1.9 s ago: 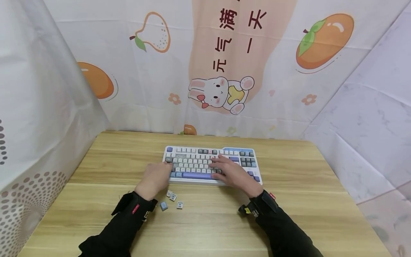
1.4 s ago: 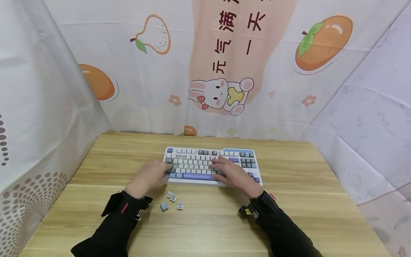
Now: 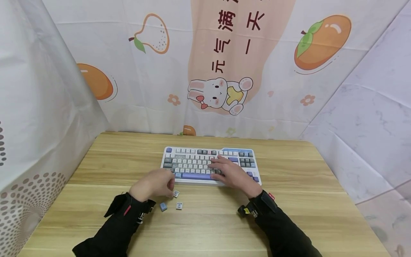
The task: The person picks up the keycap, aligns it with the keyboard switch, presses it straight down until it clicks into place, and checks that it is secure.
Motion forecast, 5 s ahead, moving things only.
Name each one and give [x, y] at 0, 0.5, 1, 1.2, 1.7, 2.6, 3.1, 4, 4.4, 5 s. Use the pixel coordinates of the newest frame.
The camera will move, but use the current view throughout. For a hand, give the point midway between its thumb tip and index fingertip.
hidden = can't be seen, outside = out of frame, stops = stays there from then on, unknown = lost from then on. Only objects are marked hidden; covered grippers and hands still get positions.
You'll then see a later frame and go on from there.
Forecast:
white keycap: hidden hidden [172, 191] [173, 185] [174, 168] [176, 164] [176, 165] [176, 166] hidden hidden
left hand: [174, 195] [174, 199] [174, 196] [176, 189] [178, 172] [179, 166] stops

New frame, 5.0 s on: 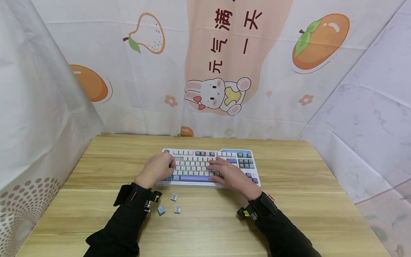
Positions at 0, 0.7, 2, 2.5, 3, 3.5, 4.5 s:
left hand: [175, 171] [178, 168] [177, 176] [174, 177] [178, 178] [177, 184] [178, 201]

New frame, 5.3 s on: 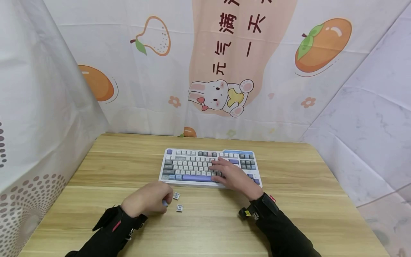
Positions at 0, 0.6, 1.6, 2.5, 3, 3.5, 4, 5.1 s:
blue keycap: [165, 203] [167, 192] [165, 176] stops
left hand: [168, 208] [173, 196] [171, 181] stops

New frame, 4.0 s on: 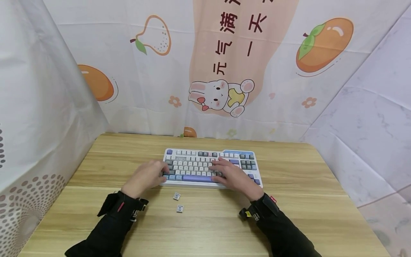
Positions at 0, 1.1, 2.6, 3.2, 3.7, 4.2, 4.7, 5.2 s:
white keycap: [177, 196] [177, 196] [178, 198] [178, 198] [180, 195] [180, 191] [186, 185] [181, 178]
left hand: [170, 178] [170, 179] [182, 207] [182, 203] [186, 199] [186, 196] [192, 191] [186, 181]

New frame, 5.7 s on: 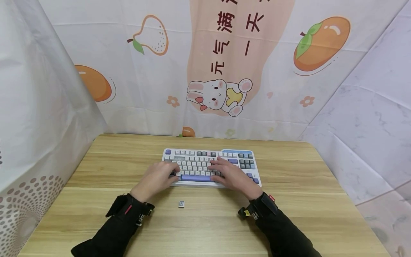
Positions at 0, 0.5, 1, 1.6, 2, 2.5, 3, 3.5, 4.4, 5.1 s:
left hand: [182, 178] [184, 177] [178, 177] [178, 175] [178, 172] [179, 163] [181, 156] [182, 158] stops

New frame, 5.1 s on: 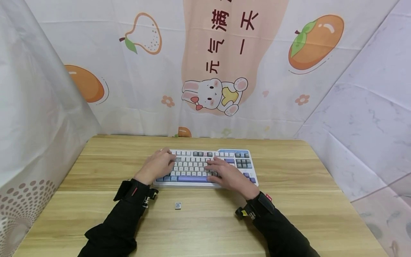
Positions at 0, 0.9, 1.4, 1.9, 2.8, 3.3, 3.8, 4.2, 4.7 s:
white keycap: [178, 206] [178, 206] [178, 206] [178, 206] [179, 206] [180, 205] [179, 204] [182, 194] [178, 175]
left hand: [178, 162] [178, 163] [178, 164] [183, 173] [186, 212] [185, 212] [184, 209] [190, 198] [185, 175]

